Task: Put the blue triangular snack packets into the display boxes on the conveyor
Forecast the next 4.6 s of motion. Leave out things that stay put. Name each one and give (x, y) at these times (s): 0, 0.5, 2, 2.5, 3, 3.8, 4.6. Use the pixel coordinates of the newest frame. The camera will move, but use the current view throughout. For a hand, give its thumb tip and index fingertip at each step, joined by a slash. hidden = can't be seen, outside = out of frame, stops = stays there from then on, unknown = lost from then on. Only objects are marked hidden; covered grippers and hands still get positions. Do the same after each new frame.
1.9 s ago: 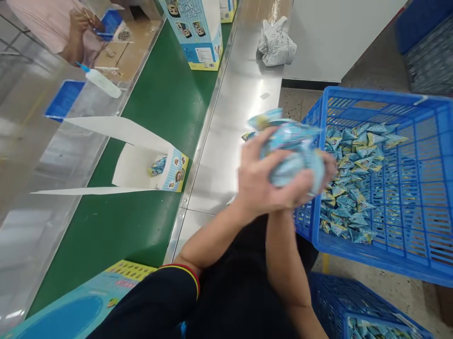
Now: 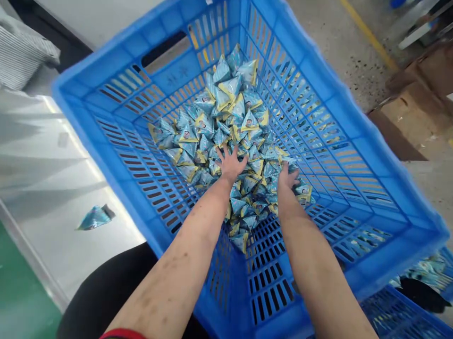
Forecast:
handful of blue snack packets: hidden (262, 181) outside (98, 329) (80, 310) stops
left hand: (248, 157)/(238, 147) (258, 177)/(253, 175) outside unknown
right hand: (285, 163)/(296, 171) (269, 176)/(274, 177) outside (79, 334)/(103, 297) outside (260, 186)/(265, 185) unknown

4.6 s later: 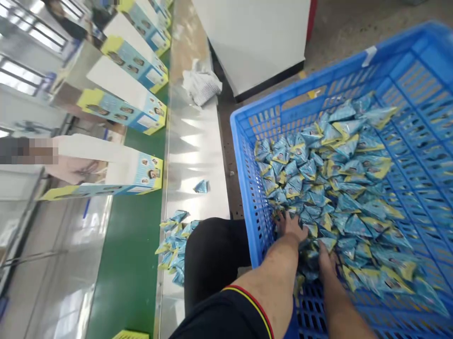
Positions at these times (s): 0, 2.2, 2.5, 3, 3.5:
handful of blue snack packets: (309, 252) (183, 227) (179, 235) (179, 240) (179, 240)

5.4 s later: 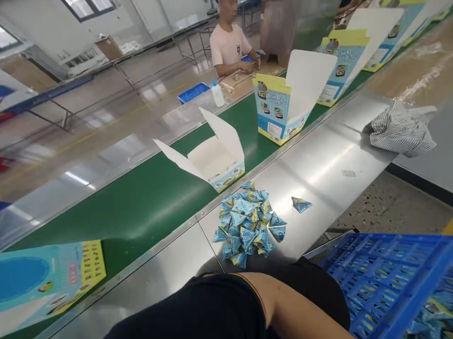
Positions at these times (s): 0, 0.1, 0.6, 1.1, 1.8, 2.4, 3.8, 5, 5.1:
handful of blue snack packets: hidden hidden hidden hidden (244, 240) (242, 235) (234, 249) hidden hidden

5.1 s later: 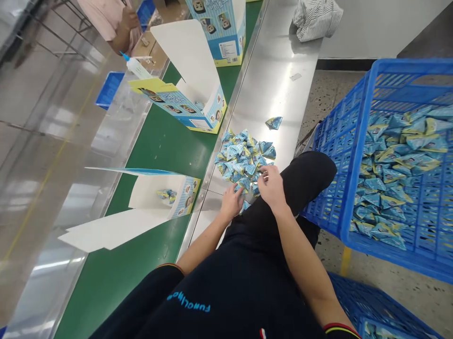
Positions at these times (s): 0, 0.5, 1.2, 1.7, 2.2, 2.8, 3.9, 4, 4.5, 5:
blue triangular snack packet: (239, 188) (225, 193) (179, 162) (208, 167) (178, 120) (186, 132) hidden hidden hidden hidden
blue triangular snack packet: hidden hidden (223, 194) (226, 194) (224, 206) (199, 143) hidden hidden hidden hidden
blue triangular snack packet: hidden hidden hidden hidden hidden hidden (232, 164) (229, 168) (226, 176) (216, 178)
left hand: (239, 198)/(243, 191) (221, 197)/(224, 194) (186, 168)/(180, 165) (202, 162)/(198, 160) (182, 127)/(182, 122) (205, 148)/(208, 148) (236, 165)/(238, 161) (234, 170)/(237, 165) (229, 182)/(227, 170) (222, 181)/(219, 180)
right hand: (260, 177)/(258, 172) (235, 203)/(236, 202) (224, 199)/(218, 191) (225, 201)/(221, 198) (229, 208)/(221, 204) (237, 195)/(243, 173) (245, 187)/(248, 177) (243, 184)/(250, 174) (241, 183)/(242, 180) (238, 187)/(242, 182)

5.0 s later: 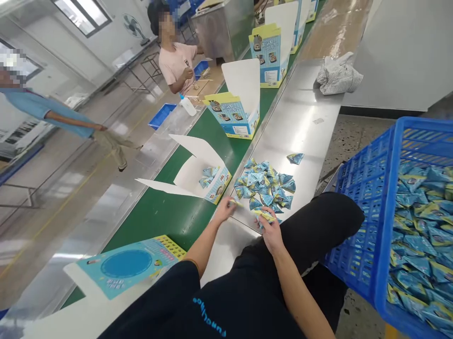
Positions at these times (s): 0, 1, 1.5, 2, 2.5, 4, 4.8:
blue triangular snack packet: (233, 202) (231, 228) (241, 231) (242, 234) (241, 239) (244, 222) (240, 223)
blue triangular snack packet: (265, 217) (264, 216) (251, 212) (247, 216) (245, 223) (240, 226) (239, 225)
left hand: (239, 206)/(236, 204) (227, 223)/(235, 221) (229, 219)/(239, 222) (232, 221)/(238, 225) (236, 225)/(243, 233) (234, 208)/(244, 213) (232, 207)/(244, 211)
right hand: (256, 215)/(259, 210) (260, 216)/(267, 211) (250, 212)/(260, 209) (246, 219)/(253, 214) (242, 227)/(244, 220) (240, 231)/(238, 225) (239, 230)/(239, 227)

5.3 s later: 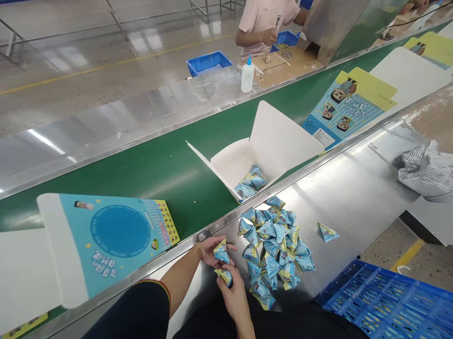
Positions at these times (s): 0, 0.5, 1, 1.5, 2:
blue triangular snack packet: (222, 251) (224, 245) (225, 240) (235, 180) (228, 183)
blue triangular snack packet: (224, 276) (249, 273) (238, 179) hidden hidden
blue triangular snack packet: hidden hidden hidden (257, 273) (241, 228)
left hand: (226, 237)/(238, 251) (225, 235)/(233, 247) (226, 237)/(233, 247) (228, 198)/(243, 202) (241, 235)/(241, 220)
right hand: (220, 280)/(218, 269) (247, 272)/(247, 260) (266, 257)/(272, 230) (256, 286)/(253, 273) (250, 309)/(245, 292)

